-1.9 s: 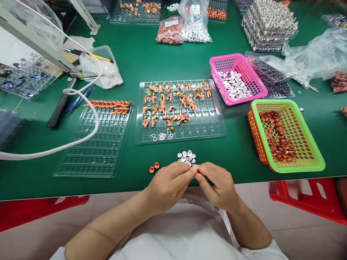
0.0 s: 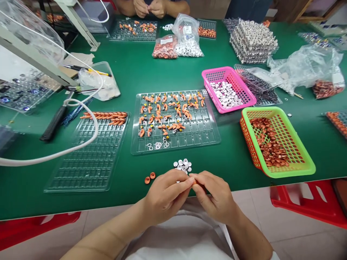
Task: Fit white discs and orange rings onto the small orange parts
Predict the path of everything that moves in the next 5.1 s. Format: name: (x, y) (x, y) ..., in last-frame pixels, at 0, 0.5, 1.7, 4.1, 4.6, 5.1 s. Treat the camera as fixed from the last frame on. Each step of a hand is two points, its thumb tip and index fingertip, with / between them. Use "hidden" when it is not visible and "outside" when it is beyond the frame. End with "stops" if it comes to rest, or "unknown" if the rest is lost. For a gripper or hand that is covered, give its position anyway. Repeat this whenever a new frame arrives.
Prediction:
small orange doll limb with cap: (194, 181) (192, 181) (189, 171) (73, 122) (77, 123) (81, 123)
left hand: (187, 186)/(197, 183) (184, 188)/(195, 183) (182, 179)/(193, 175) (75, 121)/(72, 122) unknown
right hand: (196, 187)/(188, 182) (195, 188)/(187, 184) (191, 179)/(184, 174) unknown

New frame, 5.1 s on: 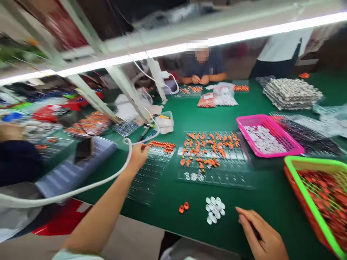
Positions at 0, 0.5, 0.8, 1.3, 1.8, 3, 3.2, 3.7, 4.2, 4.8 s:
small curved orange doll limb: (215, 162) (215, 162) (215, 162) (215, 162) (212, 162) (231, 212) (235, 216) (238, 219) (236, 215) (233, 216)
left hand: (150, 148)/(149, 149) (213, 215)/(215, 202) (215, 215)/(218, 200) (213, 207)/(219, 202) (210, 205)/(214, 200) (236, 215)/(230, 213) (237, 215)/(234, 214) (233, 215)/(234, 217) (235, 216)/(236, 209) (231, 218)/(234, 216)
right hand: (243, 220)/(235, 212) (238, 214)/(231, 206) (236, 208)/(228, 199) (221, 164)/(217, 159) (217, 160)/(216, 160) (237, 229)/(235, 204) (228, 226)/(229, 205) (233, 222)/(236, 219) (239, 220)/(233, 219) (236, 221)/(231, 220)

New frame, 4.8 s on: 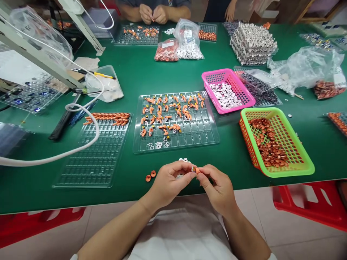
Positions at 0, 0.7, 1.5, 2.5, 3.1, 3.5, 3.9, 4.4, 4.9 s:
small curved orange doll limb: (197, 170) (196, 170) (202, 173) (202, 172) (201, 177) (199, 181) (215, 175) (211, 173) (211, 172)
thin white ring: (193, 169) (192, 169) (197, 170) (196, 171) (195, 175) (194, 178) (158, 144) (159, 144) (150, 145)
left hand: (195, 173)/(197, 171) (189, 170)/(196, 167) (194, 174)/(199, 172) (190, 173)/(194, 177) (191, 174)/(193, 182) (191, 175)/(191, 182) (155, 146)/(157, 150) (153, 141)/(157, 141) (150, 158)/(152, 160)
right hand: (200, 174)/(195, 174) (199, 174)/(195, 170) (200, 175)/(198, 171) (201, 173)/(201, 179) (198, 175)/(199, 181) (195, 179)/(198, 184) (209, 173)/(211, 181) (208, 170)/(208, 176) (208, 170)/(207, 177)

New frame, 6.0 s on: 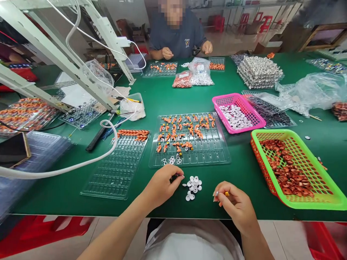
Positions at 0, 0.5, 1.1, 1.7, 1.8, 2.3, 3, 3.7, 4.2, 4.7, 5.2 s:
small curved orange doll limb: (221, 194) (209, 207) (216, 199) (210, 193) (210, 194) (210, 196) (209, 197) (210, 199) (211, 202) (210, 200) (211, 197)
small white disc: (183, 177) (201, 187) (200, 190) (204, 193) (204, 193) (204, 196) (204, 197) (204, 199) (205, 199) (204, 198) (204, 192)
left hand: (181, 177)/(183, 179) (199, 186)/(204, 187) (200, 192)/(205, 190) (205, 196)/(210, 193) (205, 196)/(209, 194) (204, 198)/(209, 198) (205, 200)/(207, 198) (201, 200)/(209, 201) (203, 200)/(209, 201) (204, 199)/(209, 199) (205, 194)/(206, 192)
right hand: (219, 192)/(218, 200) (210, 208)/(208, 213) (214, 200)/(213, 205) (209, 195)/(210, 202) (209, 195)/(210, 202) (208, 197)/(210, 204) (207, 198)/(211, 206) (205, 199)/(208, 205) (205, 200)/(208, 204) (205, 197)/(208, 202) (207, 199)/(209, 201)

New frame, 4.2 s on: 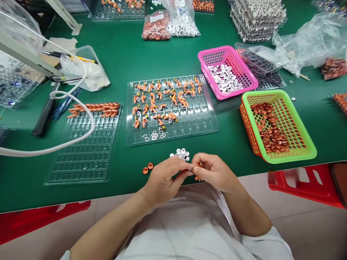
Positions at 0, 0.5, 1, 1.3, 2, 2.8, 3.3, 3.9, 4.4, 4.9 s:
small curved orange doll limb: (198, 170) (197, 169) (198, 167) (197, 168) (192, 170) (194, 167) (195, 167) (195, 169) (189, 173) (192, 173)
small white disc: (191, 170) (191, 169) (191, 163) (191, 164) (187, 169) (192, 164) (194, 163) (190, 170) (186, 173) (193, 170)
left hand: (189, 170)/(196, 170) (191, 169)/(195, 169) (191, 164)/(193, 163) (189, 166)/(192, 164) (184, 166)/(187, 168) (186, 167)/(189, 168) (190, 166)/(193, 168) (186, 172)/(189, 164) (169, 176)/(174, 164) (151, 165)/(153, 167)
right hand: (192, 170)/(195, 173) (192, 167)/(195, 171) (194, 169)/(196, 170) (194, 169)/(194, 169) (190, 172)/(189, 171) (195, 170)/(191, 159) (195, 170)/(191, 161) (193, 172)/(191, 169) (193, 175)/(186, 176) (195, 170)/(195, 172)

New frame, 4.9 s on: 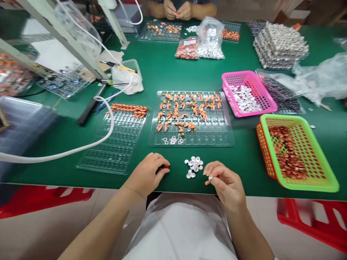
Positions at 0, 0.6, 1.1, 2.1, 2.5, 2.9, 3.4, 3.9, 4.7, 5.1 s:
small curved orange doll limb: (209, 181) (206, 190) (212, 182) (216, 172) (215, 175) (211, 173) (211, 173) (211, 173) (208, 176) (205, 173)
small white disc: (210, 178) (207, 189) (211, 180) (214, 171) (214, 174) (210, 172) (209, 172) (209, 172) hidden hidden
orange ring cap: (165, 167) (188, 169) (209, 170) (208, 173) (208, 172) (207, 172) (207, 173) (207, 173) (205, 176) (202, 172)
left hand: (169, 167)/(170, 169) (206, 166)/(204, 165) (211, 174)/(214, 168) (210, 177)/(213, 171) (208, 176)/(211, 170) (208, 175)/(216, 171) (208, 175)/(216, 171) (208, 175)/(215, 172) (206, 179)/(215, 175) (205, 175)/(209, 171)
right hand: (212, 179)/(212, 181) (209, 187)/(208, 188) (215, 184)/(214, 184) (219, 172)/(218, 174) (218, 173)/(217, 177) (214, 172)/(214, 175) (214, 172)/(214, 176) (213, 172)/(213, 177) (211, 174)/(211, 177) (208, 172)/(207, 175)

